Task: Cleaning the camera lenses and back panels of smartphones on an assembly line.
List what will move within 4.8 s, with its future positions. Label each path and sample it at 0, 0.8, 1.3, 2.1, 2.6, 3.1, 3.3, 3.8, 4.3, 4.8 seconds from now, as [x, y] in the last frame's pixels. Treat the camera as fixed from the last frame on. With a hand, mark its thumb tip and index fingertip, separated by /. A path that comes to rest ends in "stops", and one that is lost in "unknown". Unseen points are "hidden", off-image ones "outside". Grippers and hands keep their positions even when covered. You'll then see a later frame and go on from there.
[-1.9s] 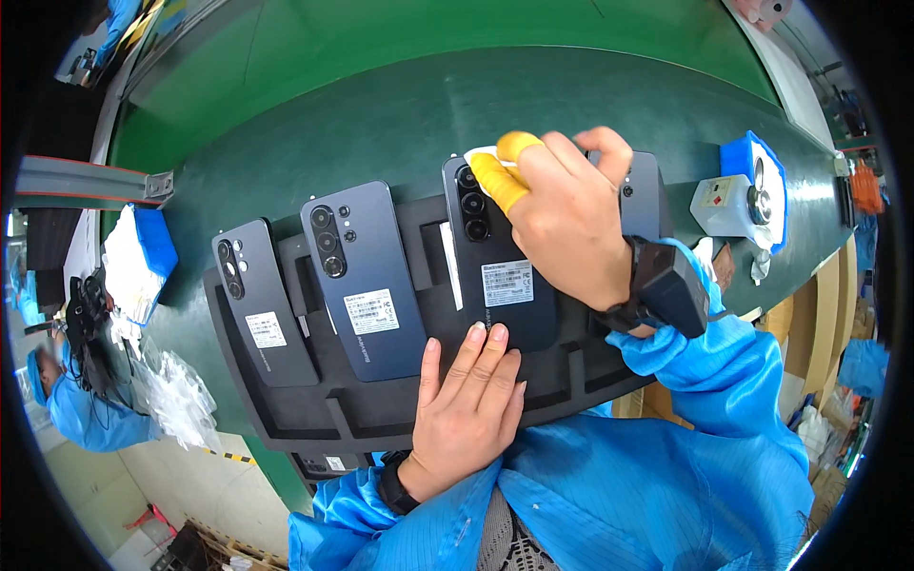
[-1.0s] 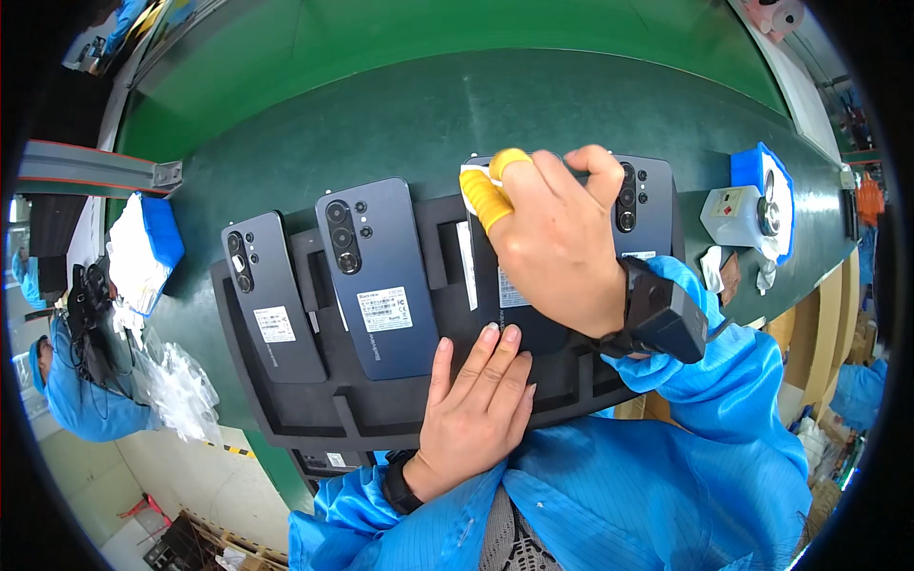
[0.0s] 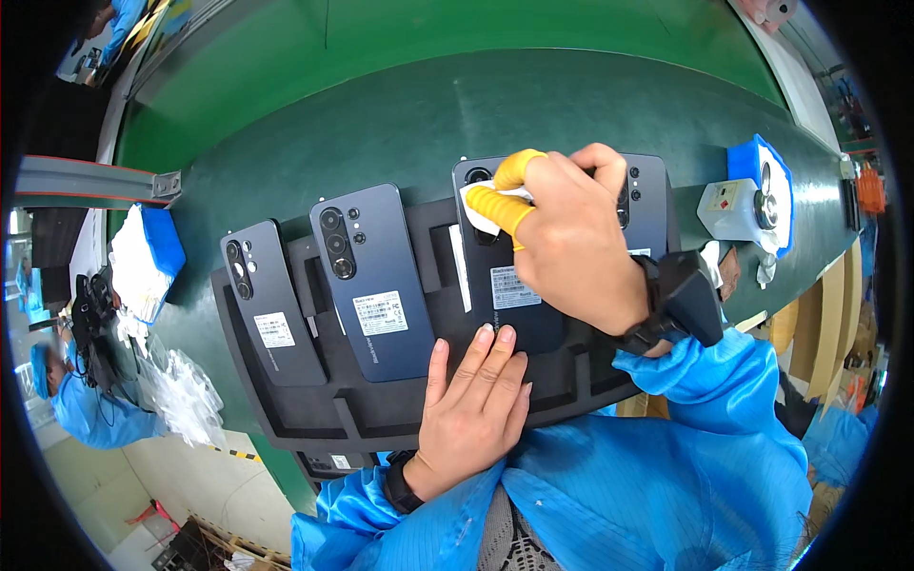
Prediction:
white cleaning wipe: [483, 207] [775, 175] [716, 204] [523, 223] [375, 255] [387, 265] [358, 283] [362, 289] [406, 257] [357, 260]
right hand: [518, 222]/[496, 206] [796, 234]/[790, 207] [738, 243]/[726, 209] [565, 246]/[527, 221] [408, 262]/[383, 251] [412, 280]/[393, 260] [388, 303]/[371, 282] [395, 305]/[384, 294] [436, 266]/[426, 261] [394, 267]/[373, 261]

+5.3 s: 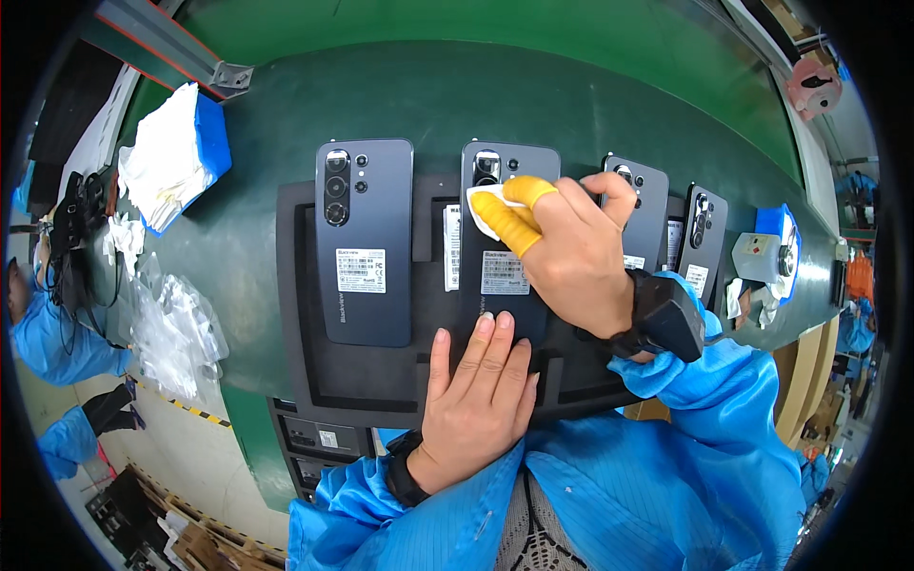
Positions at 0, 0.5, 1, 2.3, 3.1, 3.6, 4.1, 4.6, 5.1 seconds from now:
white cleaning wipe: [484, 210] [487, 191] [527, 207] [469, 167] [490, 166] [499, 167] [492, 175] [485, 165] [484, 167]
right hand: [512, 232]/[504, 210] [511, 220]/[513, 215] [561, 224]/[531, 202] [483, 178]/[493, 182] [510, 194]/[511, 181] [534, 187]/[518, 169] [526, 208]/[504, 181] [520, 168]/[492, 160] [527, 178]/[491, 157]

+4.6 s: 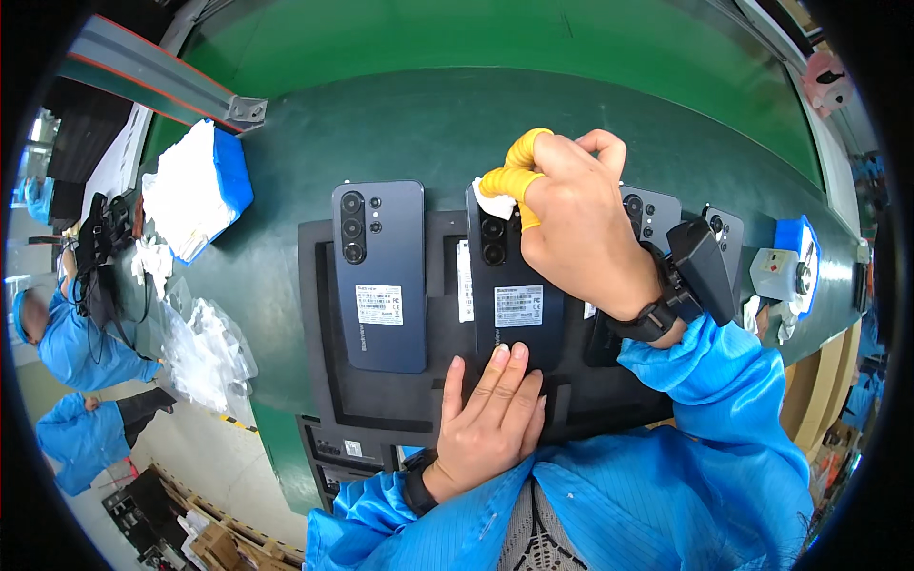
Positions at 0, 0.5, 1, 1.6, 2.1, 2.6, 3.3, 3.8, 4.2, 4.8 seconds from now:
white cleaning wipe: [494, 200] [493, 201] [520, 226] [503, 201] [538, 235] [521, 242] [476, 240] [524, 254] [462, 236] [504, 217]
right hand: [528, 200]/[501, 195] [536, 210]/[500, 191] [570, 235]/[526, 212] [525, 222]/[530, 222] [561, 260]/[553, 237] [550, 266]/[539, 249] [501, 266]/[499, 250] [547, 278]/[546, 266] [507, 268]/[485, 246] [541, 221]/[521, 207]

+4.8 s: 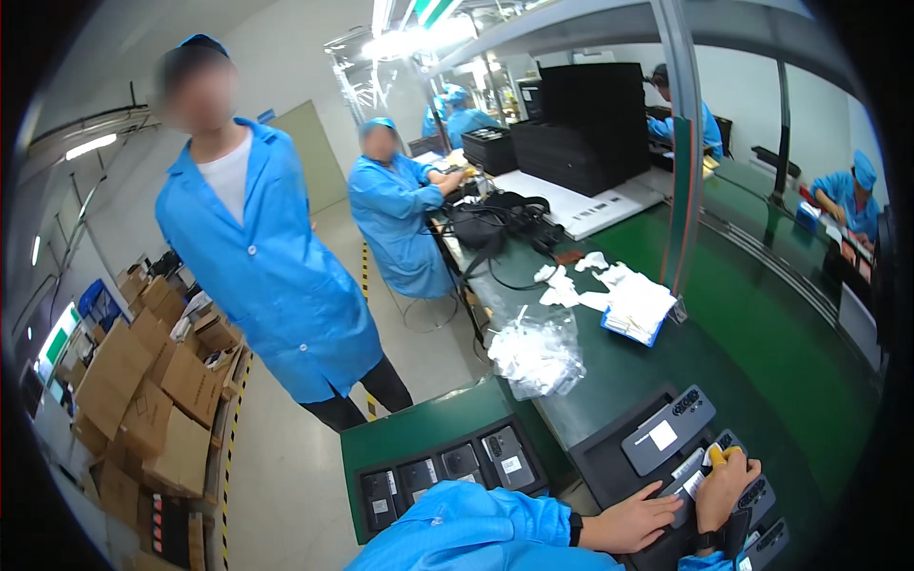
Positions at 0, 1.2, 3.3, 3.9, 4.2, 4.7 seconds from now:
white cleaning wipe: [711, 455] [708, 441] [709, 461] [711, 491] hidden hidden
right hand: [720, 469]/[720, 457] [715, 455]/[715, 448] [717, 477]/[711, 465] [719, 513]/[715, 492] unknown

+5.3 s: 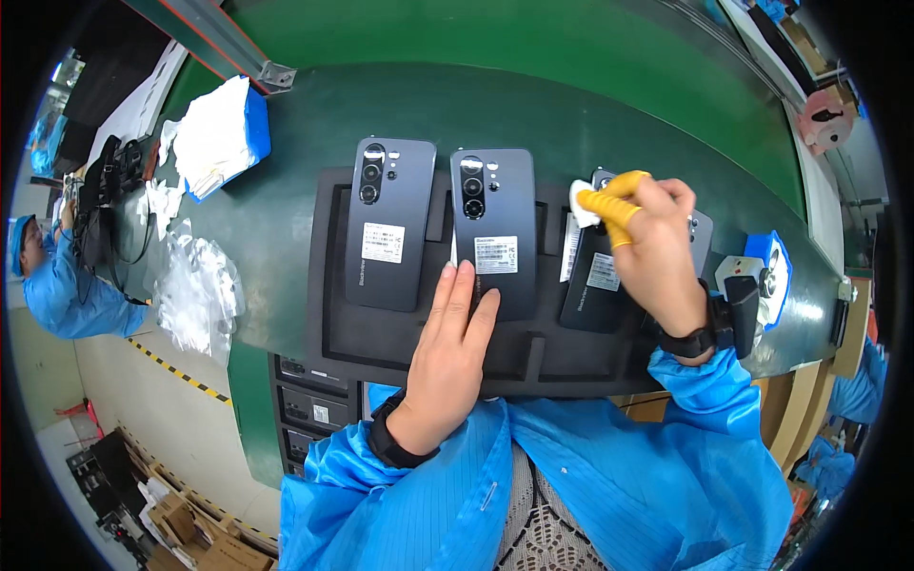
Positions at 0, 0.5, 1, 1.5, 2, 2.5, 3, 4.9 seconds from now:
white cleaning wipe: [583, 203] [475, 210] [505, 206] [491, 196] [516, 150] [399, 181] [407, 194] [397, 199]
right hand: [617, 218]/[590, 202] [507, 228]/[497, 218] [542, 225]/[514, 207] [516, 205]/[504, 199] [555, 163]/[515, 145] [434, 183]/[400, 178] [431, 207]/[418, 195] [431, 205]/[411, 196]

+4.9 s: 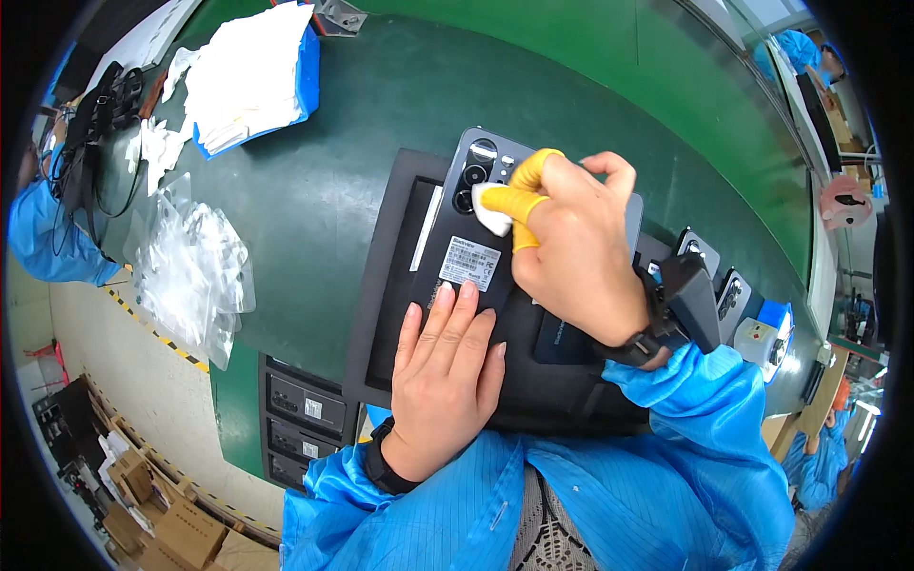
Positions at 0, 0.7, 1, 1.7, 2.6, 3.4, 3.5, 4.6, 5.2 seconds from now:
white cleaning wipe: [490, 208] [465, 203] [468, 214] [521, 204] [457, 216] [481, 211] [481, 212] [526, 189] [479, 177]
right hand: [529, 226]/[508, 211] [498, 226]/[476, 207] [501, 226]/[469, 211] [553, 222]/[520, 203] [494, 215]/[453, 212] [522, 237]/[490, 214] [522, 239]/[491, 217] [562, 207]/[530, 187] [515, 192]/[496, 180]

